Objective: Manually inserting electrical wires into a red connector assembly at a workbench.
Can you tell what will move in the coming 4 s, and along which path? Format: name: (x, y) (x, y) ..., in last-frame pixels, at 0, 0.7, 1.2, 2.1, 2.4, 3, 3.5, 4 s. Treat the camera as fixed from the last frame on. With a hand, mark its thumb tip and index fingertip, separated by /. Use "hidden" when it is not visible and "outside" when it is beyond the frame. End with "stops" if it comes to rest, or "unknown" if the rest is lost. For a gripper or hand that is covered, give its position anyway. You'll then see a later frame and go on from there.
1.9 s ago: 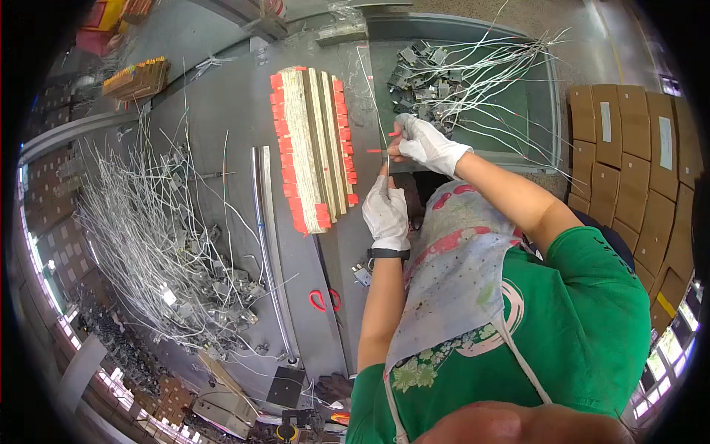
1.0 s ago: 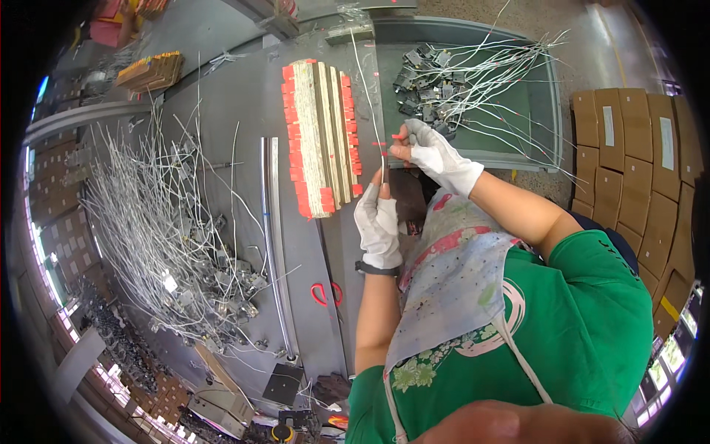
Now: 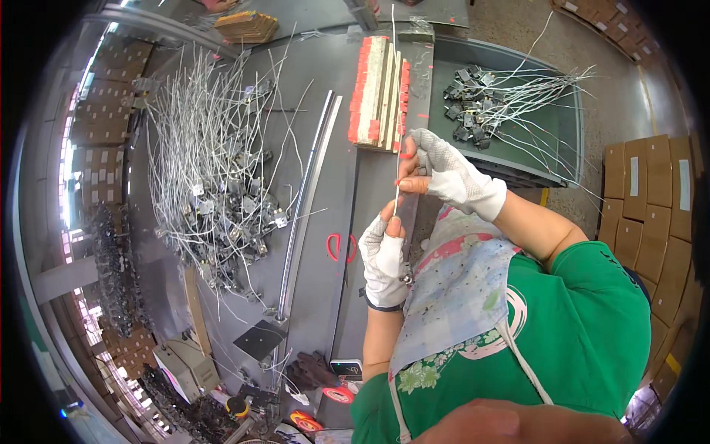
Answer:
white wire with metal switch: (397, 194) (392, 213) (441, 143) (377, 223) (413, 182) (433, 129) stops
left hand: (395, 216)/(393, 198) (388, 230)/(401, 218) (430, 178)/(427, 148) (383, 253)/(395, 254) (404, 210)/(409, 209) (431, 141)/(429, 132) stops
right hand: (403, 187)/(405, 156) (399, 202)/(412, 173) (447, 125)/(463, 117) (343, 177)/(335, 190) (414, 107)/(406, 108) (426, 69)/(421, 76) (437, 122)/(437, 130) (431, 122)/(428, 130)

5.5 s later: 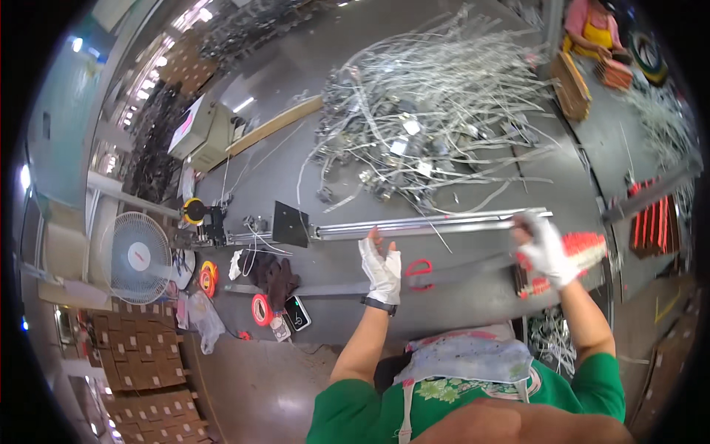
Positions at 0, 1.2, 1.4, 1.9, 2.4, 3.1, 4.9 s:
white wire with metal switch: hidden hidden hidden hidden (483, 189) (436, 237) (544, 310)
large bunch of wires with metal switches: (422, 122) (424, 118) (427, 112) (429, 125) (438, 114) stops
left hand: (392, 247)/(374, 229) (374, 126)/(372, 116) (425, 153)/(419, 123) (479, 145)/(483, 134) (423, 194)/(407, 174) (424, 289)/(429, 288) (529, 317)/(539, 312)
right hand: (520, 236)/(519, 221) (400, 88)/(413, 67) (407, 105)/(420, 94) (468, 114)/(467, 95) (541, 155)/(533, 131) (440, 242)/(435, 246) (620, 317)/(625, 318)

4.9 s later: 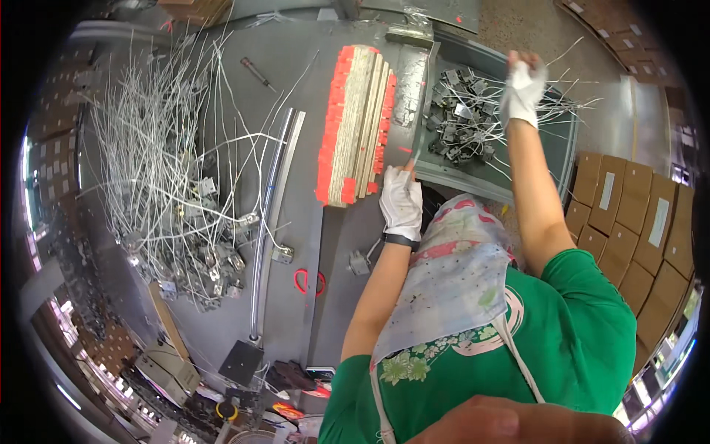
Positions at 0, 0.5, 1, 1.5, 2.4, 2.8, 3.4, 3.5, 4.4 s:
white wire with metal switch: (416, 158) (412, 156) (409, 155) (410, 160) (389, 199) (398, 222) hidden hidden hidden
white wire with metal switch: (253, 166) (253, 166) (253, 166) (253, 166) (253, 166) (253, 166) (253, 166) (255, 178) (321, 260)
left hand: (415, 177)/(416, 164) (373, 181)/(371, 176) (408, 179)/(406, 168) (407, 177)/(406, 163) (392, 211)/(387, 190) (393, 224)/(392, 215) (318, 241)/(294, 231) (296, 247)/(271, 245) (334, 302)/(333, 296)
right hand: (493, 57)/(499, 48) (351, 182)/(357, 186) (406, 161)/(406, 161) (423, 149)/(426, 140) (406, 179)/(423, 148) (407, 217)/(444, 177) (443, 115)/(465, 87) (448, 112)/(456, 87) (301, 239)/(295, 228)

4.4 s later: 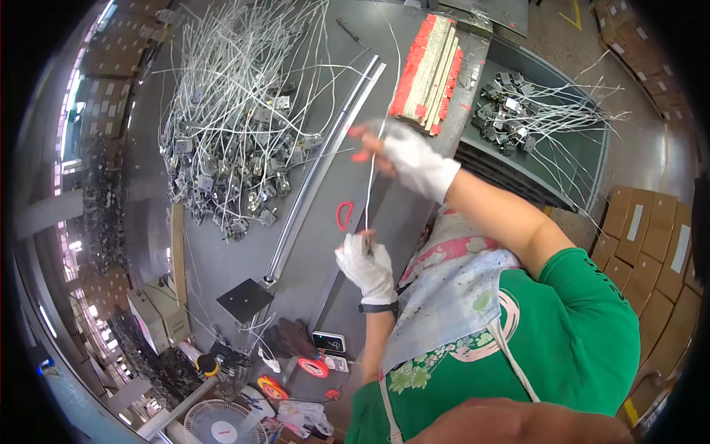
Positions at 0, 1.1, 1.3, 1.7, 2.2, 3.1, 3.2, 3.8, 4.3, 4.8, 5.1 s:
white wire with metal switch: (369, 194) (458, 139) (460, 139) (459, 137) (455, 134) (535, 103) (531, 96) hidden hidden hidden hidden
white wire with metal switch: hidden hidden hidden hidden hidden hidden hidden hidden (299, 115) (435, 168) (462, 128)
long steel ruler: (353, 239) (353, 239) (353, 239) (353, 239) (353, 239) (341, 211) (337, 211) stops
left hand: (372, 242)/(373, 233) (450, 161)/(454, 140) (450, 167)/(457, 140) (447, 166)/(454, 141) (443, 164)/(450, 142) (346, 186)/(345, 179) (342, 186)/(340, 180) (328, 179)/(317, 174) (278, 136)/(287, 137) (418, 213)/(418, 195) (453, 145)/(453, 136)
right hand: (370, 137)/(361, 137) (473, 60)/(463, 63) (481, 75)/(473, 86) (473, 120)/(473, 120) (466, 113)/(474, 110) (517, 82)/(519, 84) (501, 75)/(504, 77) (465, 30)/(469, 31) (445, 132)/(451, 124) (457, 86)/(448, 85) (479, 76)/(468, 77)

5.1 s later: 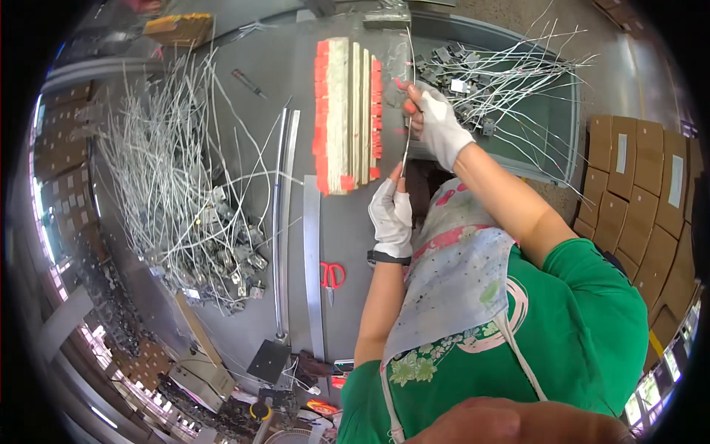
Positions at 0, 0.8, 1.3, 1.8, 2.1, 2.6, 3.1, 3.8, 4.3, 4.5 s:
white wire with metal switch: (405, 155) (406, 146) (402, 165) (386, 219) (378, 236) (371, 246) (513, 106) hidden hidden hidden
white wire with metal switch: hidden hidden hidden hidden hidden hidden hidden (340, 283) (378, 204) (397, 165)
left hand: (401, 178)/(398, 165) (406, 161)/(400, 151) (404, 187)/(397, 172) (390, 238)/(383, 223) (382, 250)/(373, 236) (375, 253)/(382, 239) (289, 249)/(273, 247) (371, 307)/(367, 307) (379, 235)/(371, 217) (396, 203)/(391, 186)
right hand: (409, 85)/(397, 87) (412, 131)/(415, 127) (410, 144)/(419, 125) (395, 208)/(401, 177) (384, 235)/(392, 210) (383, 248)/(397, 223) (540, 87)/(544, 88) (318, 283)/(315, 265) (379, 153)/(371, 148) (399, 78)/(391, 83)

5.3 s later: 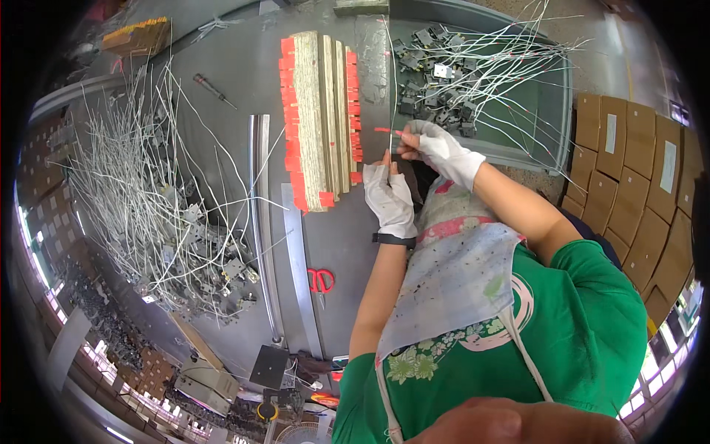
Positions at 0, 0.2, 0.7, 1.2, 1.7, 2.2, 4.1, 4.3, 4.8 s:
white wire with metal switch: (390, 144) (391, 146) (389, 169) (412, 206) (520, 70) hidden hidden hidden hidden
white wire with metal switch: hidden hidden hidden hidden hidden (218, 321) (388, 147) (393, 141) (392, 142)
left hand: (394, 166)/(388, 150) (394, 165)/(388, 150) (390, 195)/(384, 177) (402, 226)/(411, 219) (357, 237)/(333, 236) (231, 337)/(229, 327) (398, 173)/(387, 156) (395, 175)/(386, 148) (393, 177)/(384, 148)
right hand: (403, 132)/(405, 137) (398, 128)/(400, 135) (394, 151)/(383, 146) (427, 184)/(424, 170) (572, 60)/(566, 54) (400, 189)/(390, 170) (374, 157)/(379, 154) (404, 120)/(408, 115) (397, 125)/(404, 112)

